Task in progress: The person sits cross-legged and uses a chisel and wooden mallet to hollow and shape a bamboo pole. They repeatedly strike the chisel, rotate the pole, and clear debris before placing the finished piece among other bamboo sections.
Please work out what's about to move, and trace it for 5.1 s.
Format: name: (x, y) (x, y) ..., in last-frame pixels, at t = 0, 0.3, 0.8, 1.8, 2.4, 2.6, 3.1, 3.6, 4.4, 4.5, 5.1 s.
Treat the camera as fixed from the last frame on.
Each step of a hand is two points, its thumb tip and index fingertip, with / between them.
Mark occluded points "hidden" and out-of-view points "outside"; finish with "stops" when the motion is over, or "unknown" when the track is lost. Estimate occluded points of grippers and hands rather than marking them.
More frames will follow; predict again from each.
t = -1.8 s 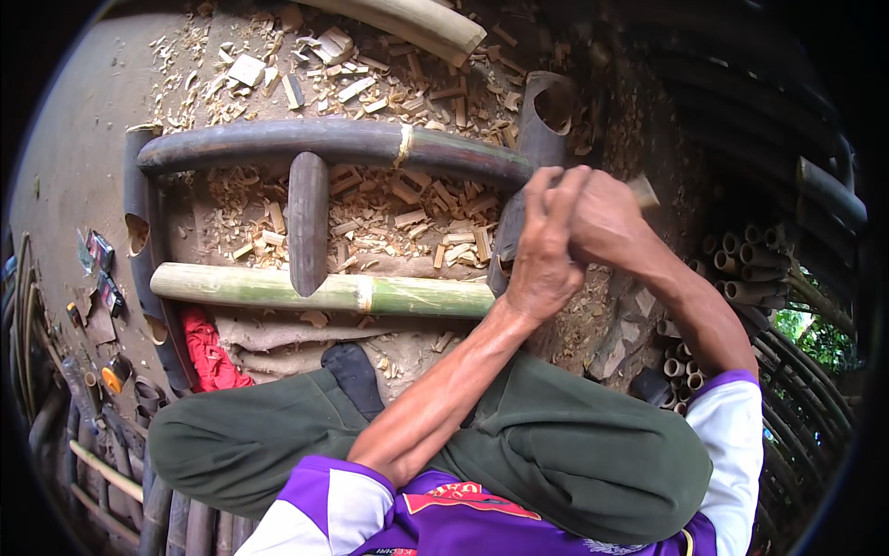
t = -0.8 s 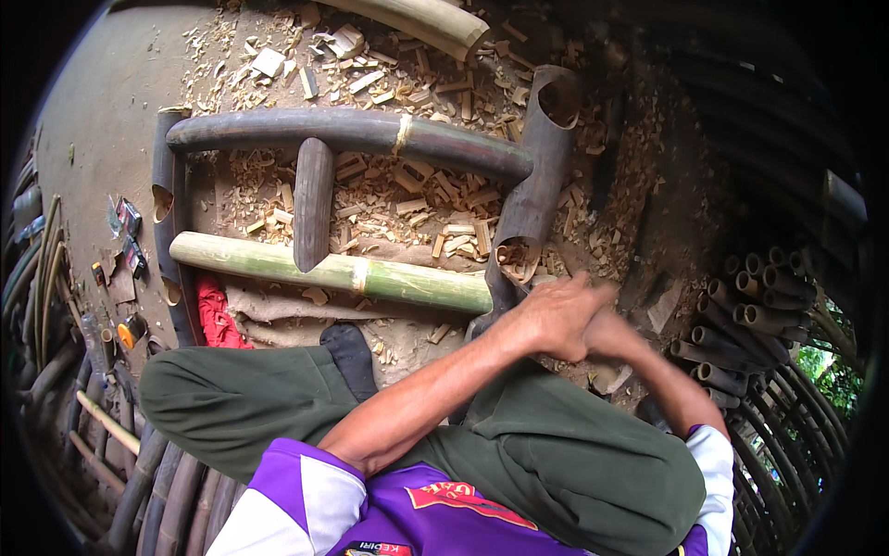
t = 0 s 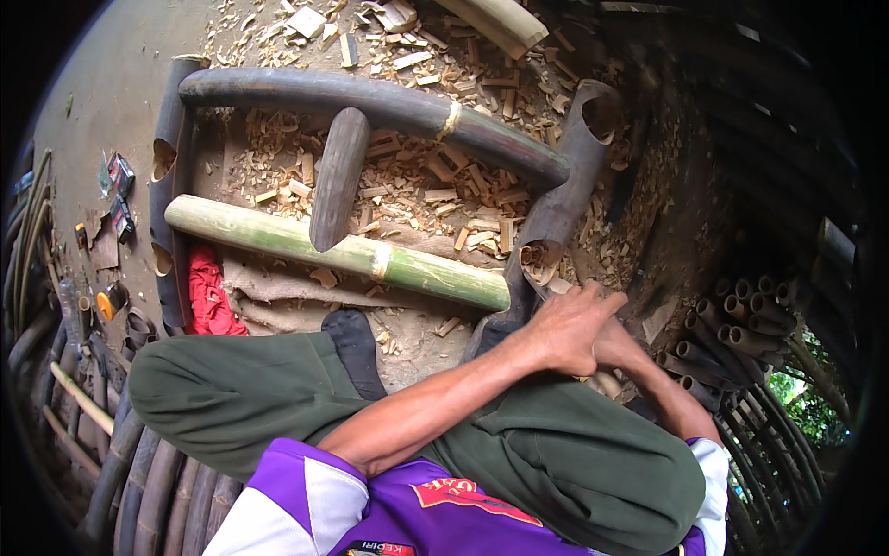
curved carving knife: (546, 296) (538, 282) (529, 296) (506, 329) (517, 349) (486, 311) (572, 268) (512, 273) (551, 284) (551, 271) (552, 258)
left hand: (583, 356)/(617, 295) (569, 353)/(604, 306) (552, 343)/(585, 274) (485, 376)/(469, 339) (517, 389)/(491, 352) (482, 357)/(457, 337) (546, 307)/(546, 295) (499, 310)/(479, 276) (582, 344)/(624, 329) (585, 324)/(635, 304) (595, 297)/(639, 251)
right hand: (556, 343)/(551, 312) (549, 336)/(544, 310) (538, 302)/(521, 293) (531, 291)/(506, 304) (531, 312)/(517, 327) (503, 279)/(491, 299) (557, 265)/(541, 260) (541, 252)/(518, 248) (544, 319)/(549, 305) (560, 301)/(570, 289) (586, 267)/(595, 254)

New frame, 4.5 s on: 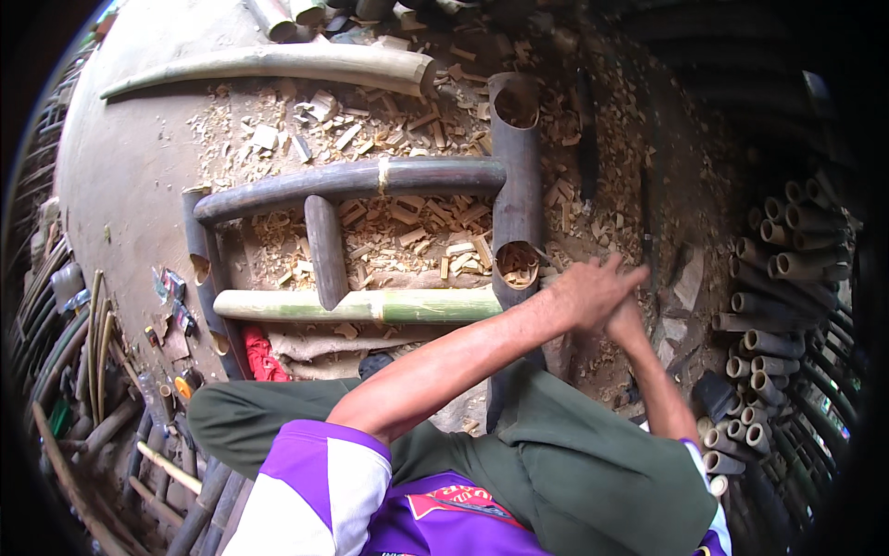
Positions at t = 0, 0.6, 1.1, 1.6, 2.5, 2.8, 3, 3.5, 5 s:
curved carving knife: (553, 271) (538, 258) (592, 224) (532, 248) (557, 325) (568, 314) (560, 328) (509, 345) (521, 254)
left hand: (593, 314)/(641, 275) (590, 282)/(615, 218) (572, 253)/(576, 169) (587, 265)/(603, 181) (569, 349)/(608, 291) (594, 335)/(609, 267) (555, 349)/(601, 297) (476, 395)/(464, 354) (457, 264)/(462, 258)
right hand: (580, 298)/(588, 282) (577, 254)/(583, 239) (570, 228)/(570, 208) (574, 238)/(580, 217) (551, 341)/(546, 307) (575, 331)/(555, 293) (550, 331)/(550, 289) (529, 317)/(511, 326) (514, 247)/(484, 247)

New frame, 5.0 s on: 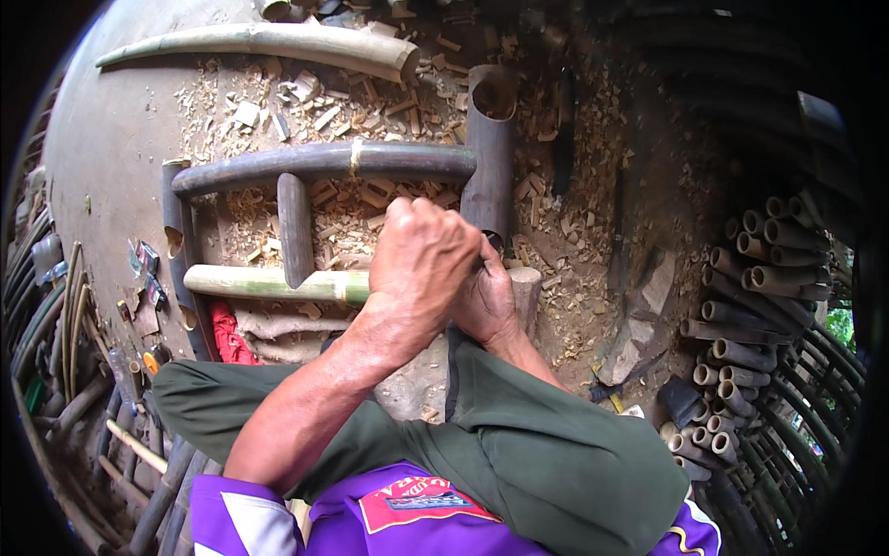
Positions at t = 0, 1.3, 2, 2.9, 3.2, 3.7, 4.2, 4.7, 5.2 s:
curved carving knife: (489, 243) (551, 239) (510, 278) (472, 325) (430, 293) (445, 331) (444, 253) (513, 284) (561, 239)
left hand: (423, 248)/(429, 242) (557, 266)/(588, 194) (562, 302)/(586, 226) (442, 382)/(433, 321) (390, 298)/(387, 290) (428, 369)/(414, 342) (399, 251)/(400, 249) (543, 345)/(594, 309) (543, 264)/(563, 193)
right hand: (483, 236)/(453, 234) (545, 249)/(548, 230) (549, 307)/(540, 284) (500, 303)/(479, 304) (458, 280)/(425, 283) (467, 300)/(451, 317) (477, 238)/(444, 239) (518, 313)/(521, 298) (531, 233)/(533, 222)

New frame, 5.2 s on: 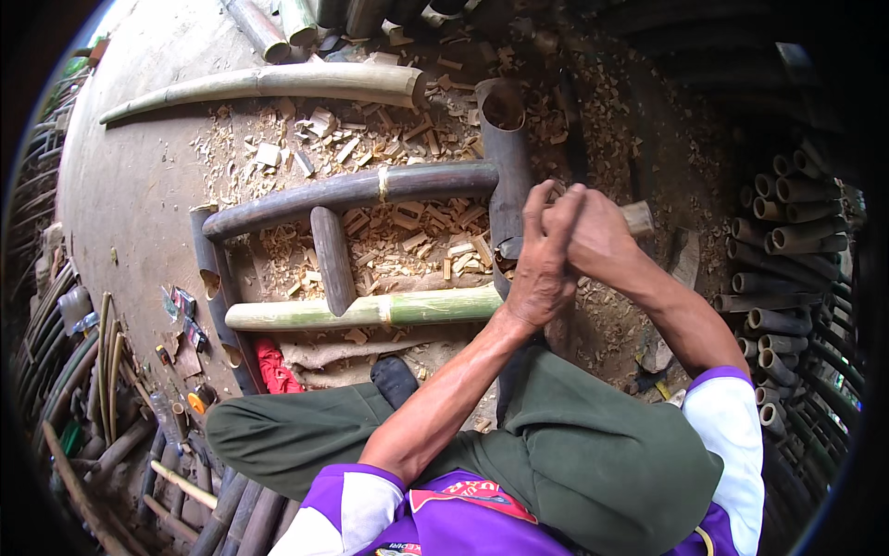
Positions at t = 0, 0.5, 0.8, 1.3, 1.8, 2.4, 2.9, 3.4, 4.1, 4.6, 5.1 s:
curved carving knife: (583, 232) (587, 279) (608, 306) stops
wooden-handled chisel: (639, 234) (639, 234) (639, 234) (641, 239) (604, 317) (580, 281) (580, 282) (583, 321) (572, 288) (591, 214) (578, 218)
wooden club mallet: (560, 331) (560, 331) (560, 331) (560, 331) (552, 324) (688, 356) (740, 314) (671, 312) (656, 299) (724, 283) (710, 201)
left hand: (571, 260)/(577, 188) (393, 264)/(386, 247) (465, 286)/(465, 279) (595, 308)/(635, 276) (598, 333)/(610, 304) (595, 289)/(597, 276) (585, 289)/(586, 276) (585, 330)/(589, 316) (586, 289)/(582, 279) (611, 237)/(580, 233) (599, 248)/(572, 240)
right hand: (554, 233)/(555, 221) (580, 296)/(593, 280) (593, 308)/(612, 304) (635, 269)/(627, 283) (549, 355)/(566, 338) (671, 386)/(666, 356) (662, 371)/(711, 329) (631, 371)/(670, 320) (628, 367)/(673, 299) (680, 325)/(704, 287) (657, 283)/(693, 222)

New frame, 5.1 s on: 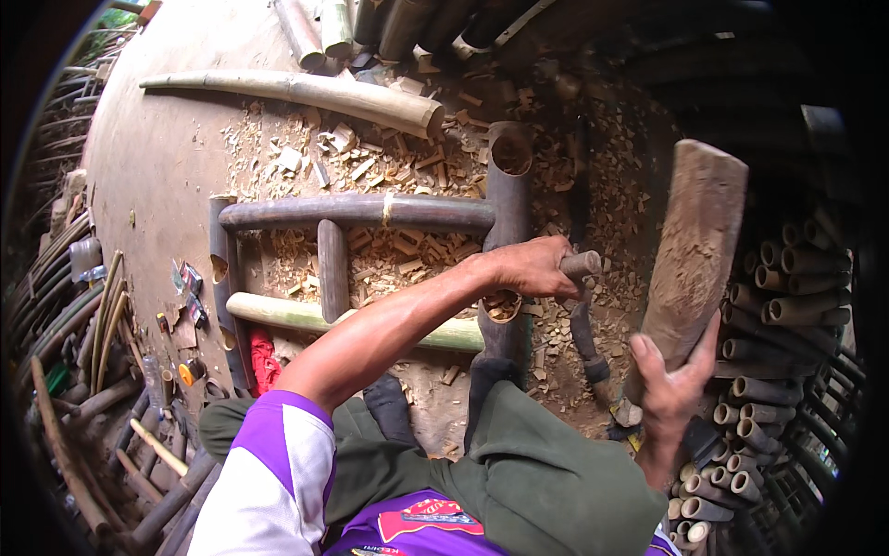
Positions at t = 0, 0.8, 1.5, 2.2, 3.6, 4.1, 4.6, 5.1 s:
wooden-handled chisel: (563, 270) (427, 268) hidden hidden hidden hidden (457, 302) (450, 281)
wooden club mallet: (688, 271) (524, 295) (362, 334) (395, 349) (373, 338) (379, 330) (362, 326) (331, 321)
left hand: (581, 300)/(556, 289) (433, 235)/(449, 234) (427, 297)/(430, 248) (500, 288)/(490, 243) (495, 288)/(488, 263) (498, 284)/(493, 262) (484, 286)/(481, 268) (532, 278)/(520, 238)
right hand: (625, 344)/(674, 288) (558, 357)/(603, 261) (469, 352)/(388, 279) (505, 374)/(429, 291) (486, 359)/(403, 278) (493, 351)/(419, 263) (497, 365)/(421, 260) (493, 366)/(398, 276)

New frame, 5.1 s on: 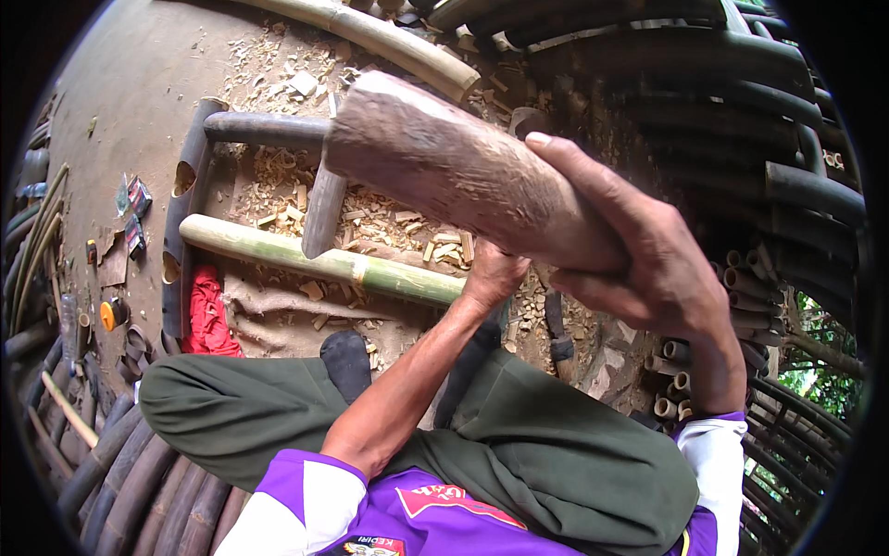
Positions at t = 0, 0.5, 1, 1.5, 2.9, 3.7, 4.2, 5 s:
wooden-handled chisel: (462, 231) (459, 209) (460, 210) (511, 260) (555, 275) (558, 273) (558, 211) hidden
wooden club mallet: (472, 178) (504, 183) (469, 166) (498, 206) (644, 236) (644, 294) (622, 337) (573, 221)
left hand: (542, 241)/(536, 205) (481, 189)/(482, 183) (487, 176)/(495, 170) (570, 247)/(570, 244) (579, 277)/(566, 275) (580, 289)/(575, 283) (590, 240)/(570, 234) (522, 256)/(542, 239)
right hand: (566, 279)/(527, 165) (587, 276)/(562, 160) (551, 242)/(515, 137) (576, 277)/(552, 171) (629, 323)/(682, 245) (621, 346)/(664, 301) (597, 378)/(628, 352) (570, 312)/(627, 235)

